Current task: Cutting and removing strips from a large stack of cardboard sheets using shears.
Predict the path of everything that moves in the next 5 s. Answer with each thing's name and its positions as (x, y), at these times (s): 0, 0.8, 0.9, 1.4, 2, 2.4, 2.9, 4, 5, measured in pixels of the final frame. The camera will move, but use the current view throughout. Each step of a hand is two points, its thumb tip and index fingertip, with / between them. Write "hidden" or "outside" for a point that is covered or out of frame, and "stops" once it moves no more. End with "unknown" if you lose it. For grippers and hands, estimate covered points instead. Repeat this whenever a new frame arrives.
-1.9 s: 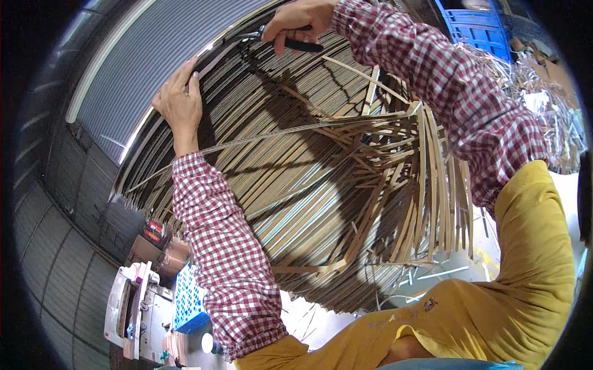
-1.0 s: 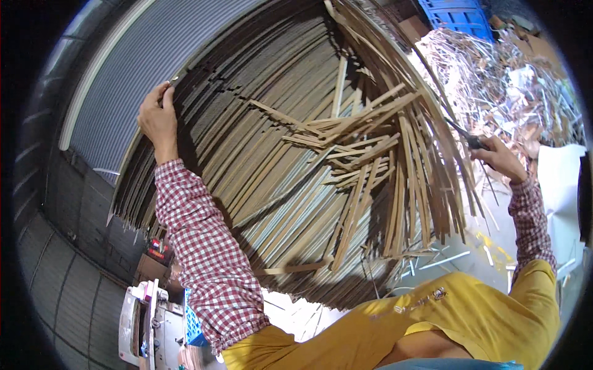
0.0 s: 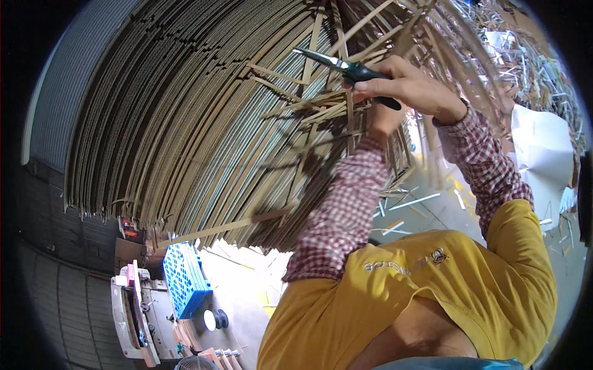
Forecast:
dark green-handled shears: (350, 69) (337, 78) (336, 81) (307, 94) (413, 132) (323, 107) (376, 139) (424, 139) (387, 138)
left hand: (403, 91)/(391, 76) (322, 68)/(321, 75) (358, 77)/(356, 81) (307, 162)/(312, 153) (323, 163)/(316, 149) (303, 134)/(297, 116) (295, 162)/(287, 140) (362, 154)/(356, 138) (336, 156)/(333, 143)
right hand: (357, 91)/(359, 96) (346, 94)/(345, 103) (345, 98)/(345, 105) (307, 102)/(317, 112) (412, 141)/(417, 145) (331, 124)/(339, 127) (378, 150)/(384, 151) (427, 149)/(426, 144) (395, 150)/(398, 143)

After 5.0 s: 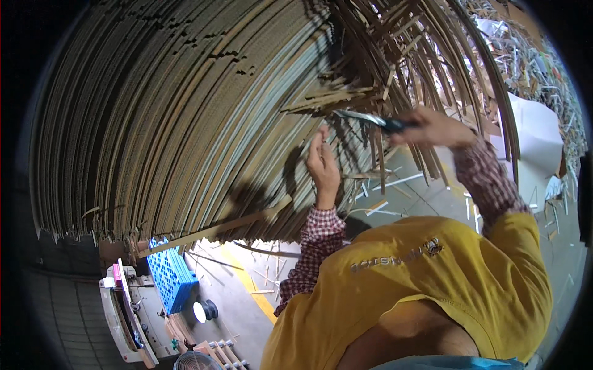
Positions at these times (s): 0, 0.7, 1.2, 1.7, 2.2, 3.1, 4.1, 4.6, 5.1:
dark green-handled shears: (384, 123) (398, 129) (316, 97) (388, 130) (325, 93) (328, 108) (347, 122) (314, 112) (431, 175)
left hand: (325, 143)/(320, 127) (330, 147)/(327, 132) (287, 163)/(287, 145) (306, 170)/(304, 150) (302, 152)/(303, 136) (308, 142)/(304, 124) (280, 139)/(273, 123) (275, 164)/(270, 146) (290, 117)/(279, 98)
right hand: (393, 137)/(395, 128) (408, 139)/(410, 140) (330, 113)/(342, 113) (388, 138)/(392, 137) (333, 108)/(343, 105) (336, 123)/(347, 121) (357, 137)/(365, 140) (322, 124)/(331, 127) (436, 187)/(439, 191)

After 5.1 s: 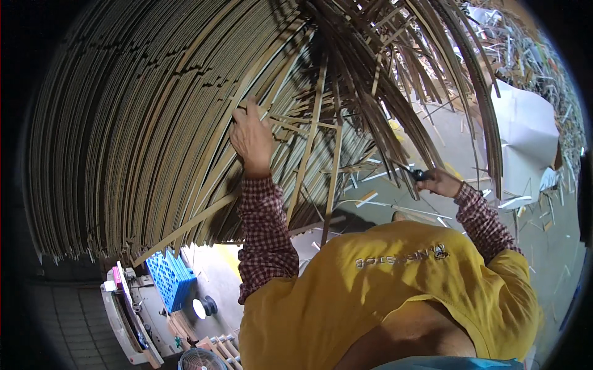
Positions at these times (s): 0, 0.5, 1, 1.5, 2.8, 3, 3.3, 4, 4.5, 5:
dark green-handled shears: (415, 174) (290, 105) (304, 115) (384, 138) (397, 152) (314, 122) (283, 119) (296, 123) (369, 152) (316, 122)
left hand: (265, 122)/(252, 103) (352, 134)/(335, 117) (335, 168)/(330, 154) (261, 132)/(246, 116) (274, 131)/(269, 128) (279, 139)/(276, 133) (272, 147)/(266, 138) (276, 141)/(276, 128) (269, 173)/(268, 161) (257, 137)/(268, 134)
right hand: (420, 186)/(424, 190) (297, 118)/(314, 119) (308, 128)/(320, 126) (387, 154)/(394, 151) (401, 159)/(402, 154) (320, 137)/(325, 132) (288, 130)/(298, 129) (302, 137)/(318, 136) (365, 155)/(370, 152) (326, 137)/(336, 138)

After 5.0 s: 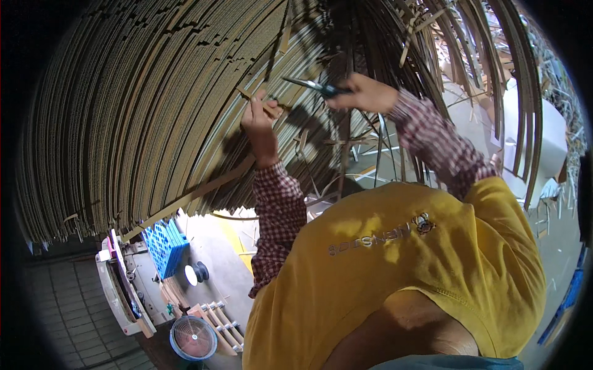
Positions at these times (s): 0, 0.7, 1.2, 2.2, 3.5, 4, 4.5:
dark green-handled shears: (324, 89) (276, 71) (373, 132) (344, 123) (339, 99) (377, 122) (294, 87)
left hand: (256, 101)/(269, 98) (288, 145)/(291, 139) (289, 120)/(283, 108) (264, 135)/(259, 123) (285, 137)/(285, 135) (294, 131)/(290, 122) (279, 109)/(275, 91)
right hand: (335, 107)/(344, 108) (280, 80)/(294, 90) (379, 142)/(386, 138) (357, 142)/(367, 134) (342, 112)/(355, 99) (370, 120)/(369, 121) (294, 100)/(313, 103)

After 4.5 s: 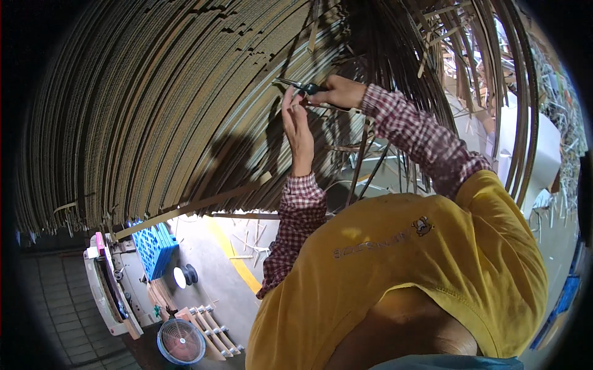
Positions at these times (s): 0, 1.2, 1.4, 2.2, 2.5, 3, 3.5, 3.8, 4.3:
dark green-handled shears: (309, 88) (309, 88) (300, 87) (346, 115) (337, 114) (350, 127) (410, 135) (381, 154) (357, 138)
left hand: (297, 108)/(290, 90) (389, 144)/(382, 124) (363, 139)/(353, 127) (298, 131)/(296, 120) (287, 141)/(284, 128) (302, 127)/(301, 116) (317, 134)/(320, 125) (313, 130)/(315, 122) (308, 139)/(303, 128)
right hand: (309, 101)/(325, 105) (310, 99)/(325, 105) (301, 97)/(311, 106) (350, 127)/(363, 129) (345, 125)/(350, 122) (358, 140)/(365, 139) (400, 137)/(399, 134) (385, 162)/(389, 159) (361, 143)/(361, 135)

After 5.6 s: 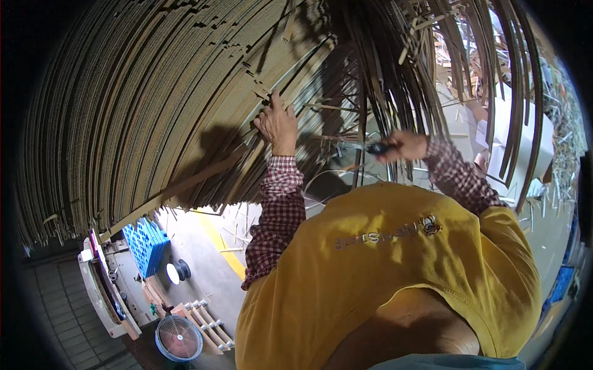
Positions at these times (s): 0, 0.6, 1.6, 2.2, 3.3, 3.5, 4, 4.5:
dark green-handled shears: (373, 148) (302, 104) (373, 134) (292, 99) (296, 100) (341, 126) (369, 144) (299, 103)
left hand: (291, 106)/(275, 94) (310, 142)/(308, 133) (283, 141)/(283, 130) (279, 132)/(279, 120) (279, 135)/(275, 127) (274, 136)/(270, 127) (288, 111)/(272, 99) (353, 144)/(355, 141)
right hand: (381, 159)/(383, 158) (308, 119)/(318, 115) (361, 137)/(363, 131) (294, 108)/(302, 110) (298, 111)/(304, 111) (339, 132)/(339, 129) (373, 154)/(370, 153) (297, 112)/(305, 113)

